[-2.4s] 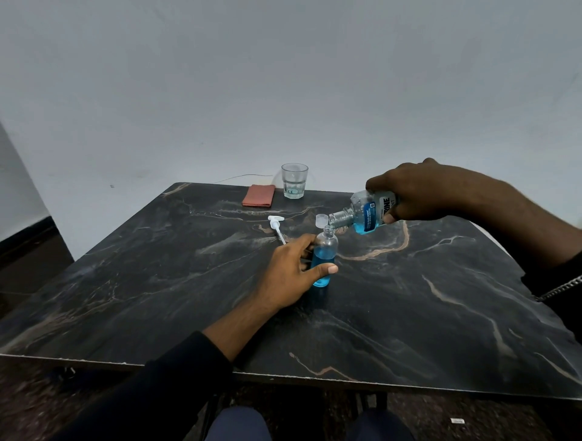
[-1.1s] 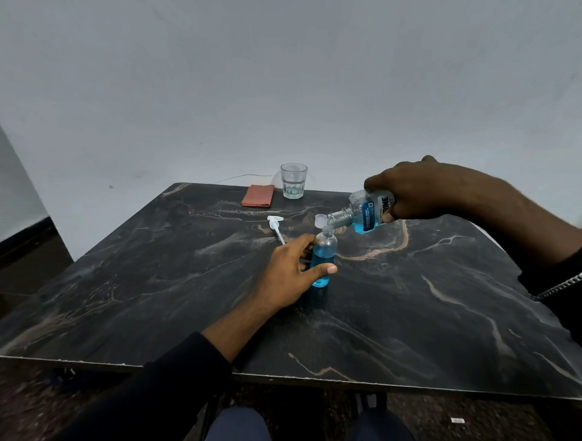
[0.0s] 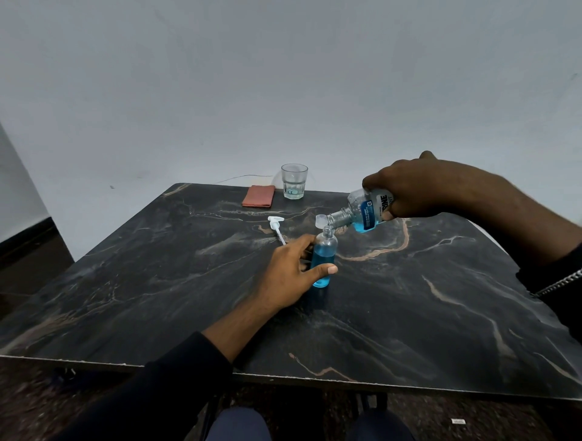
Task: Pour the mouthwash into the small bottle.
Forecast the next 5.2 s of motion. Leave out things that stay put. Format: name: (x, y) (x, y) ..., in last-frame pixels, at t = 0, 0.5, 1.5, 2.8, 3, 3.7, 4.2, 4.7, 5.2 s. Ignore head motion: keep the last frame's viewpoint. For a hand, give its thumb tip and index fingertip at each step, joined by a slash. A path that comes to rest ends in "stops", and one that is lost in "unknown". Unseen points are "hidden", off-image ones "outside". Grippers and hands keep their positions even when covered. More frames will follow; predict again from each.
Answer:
right hand: (379, 208)/(368, 196) (381, 204)/(368, 194) (380, 201)/(371, 196) (378, 195)/(371, 194) (379, 194)/(371, 194) (379, 194)/(369, 193) (380, 191)/(371, 194) stops

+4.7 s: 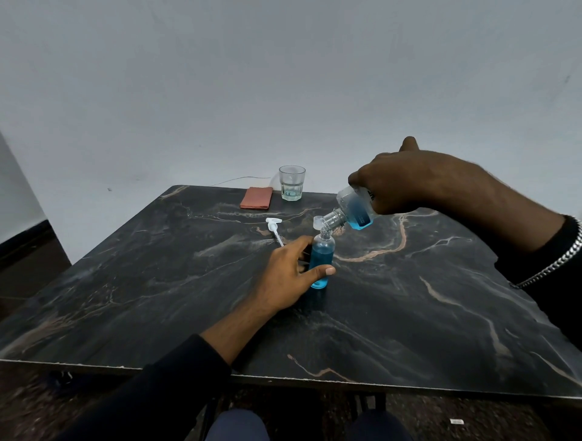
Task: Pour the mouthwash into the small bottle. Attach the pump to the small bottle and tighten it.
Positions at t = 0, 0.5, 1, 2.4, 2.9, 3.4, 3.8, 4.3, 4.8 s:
Listerine mouthwash bottle: (358, 205) (358, 205) (357, 203) (365, 230) (373, 226) (374, 228) (372, 223) stops
small clear bottle: (322, 260) (321, 260) (321, 260) (303, 241) (268, 227) (267, 238) (271, 241) stops
white pump dispenser top: (273, 227) (273, 227) (273, 227) (273, 227) (273, 227) (273, 227) (273, 227) (273, 227) (262, 213)
left hand: (334, 263)/(320, 239) (334, 263)/(320, 240) (334, 263)/(319, 241) (317, 245)/(302, 224) (280, 229)/(266, 211) (277, 239)/(266, 224) (282, 245)/(272, 230) (281, 246)/(271, 233) (283, 251)/(274, 229)
right hand: (373, 191)/(369, 194) (376, 189)/(366, 193) (375, 187)/(367, 191) (366, 240)/(358, 221) (368, 234)/(365, 216) (370, 240)/(367, 221) (380, 229)/(393, 195) (303, 191)/(305, 182) (266, 217)/(281, 218)

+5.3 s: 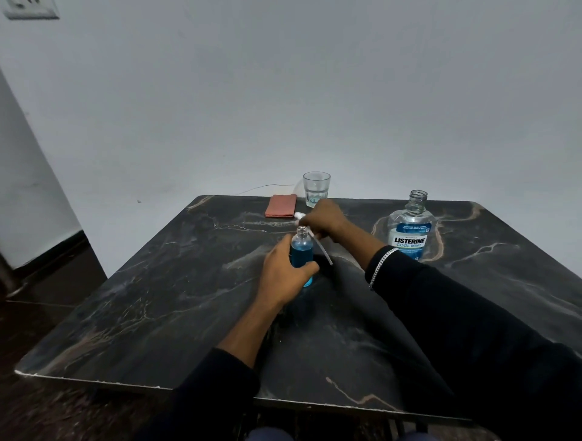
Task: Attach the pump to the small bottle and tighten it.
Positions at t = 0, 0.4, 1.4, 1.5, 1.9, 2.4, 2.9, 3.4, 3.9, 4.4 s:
small clear bottle: (302, 256) (322, 262) (325, 265) stops
white pump dispenser top: (305, 225) (357, 142) (335, 223) (334, 230) (335, 231) (341, 232) stops
left hand: (316, 266)/(306, 242) (336, 273)/(324, 249) (339, 273)/(326, 252) (337, 273)/(326, 252) (337, 273)/(328, 252) (338, 273)/(328, 251) (339, 272)/(327, 249) (339, 272)/(328, 252) (341, 272)/(330, 249) (341, 273)/(331, 254)
right hand: (302, 223)/(310, 226) (350, 142)/(343, 147) (329, 228)/(324, 220) (328, 235)/(324, 228) (324, 240)/(325, 230) (321, 242)/(324, 228) (320, 246)/(327, 229) (320, 246)/(327, 231) (323, 245)/(324, 229) (325, 242)/(324, 226)

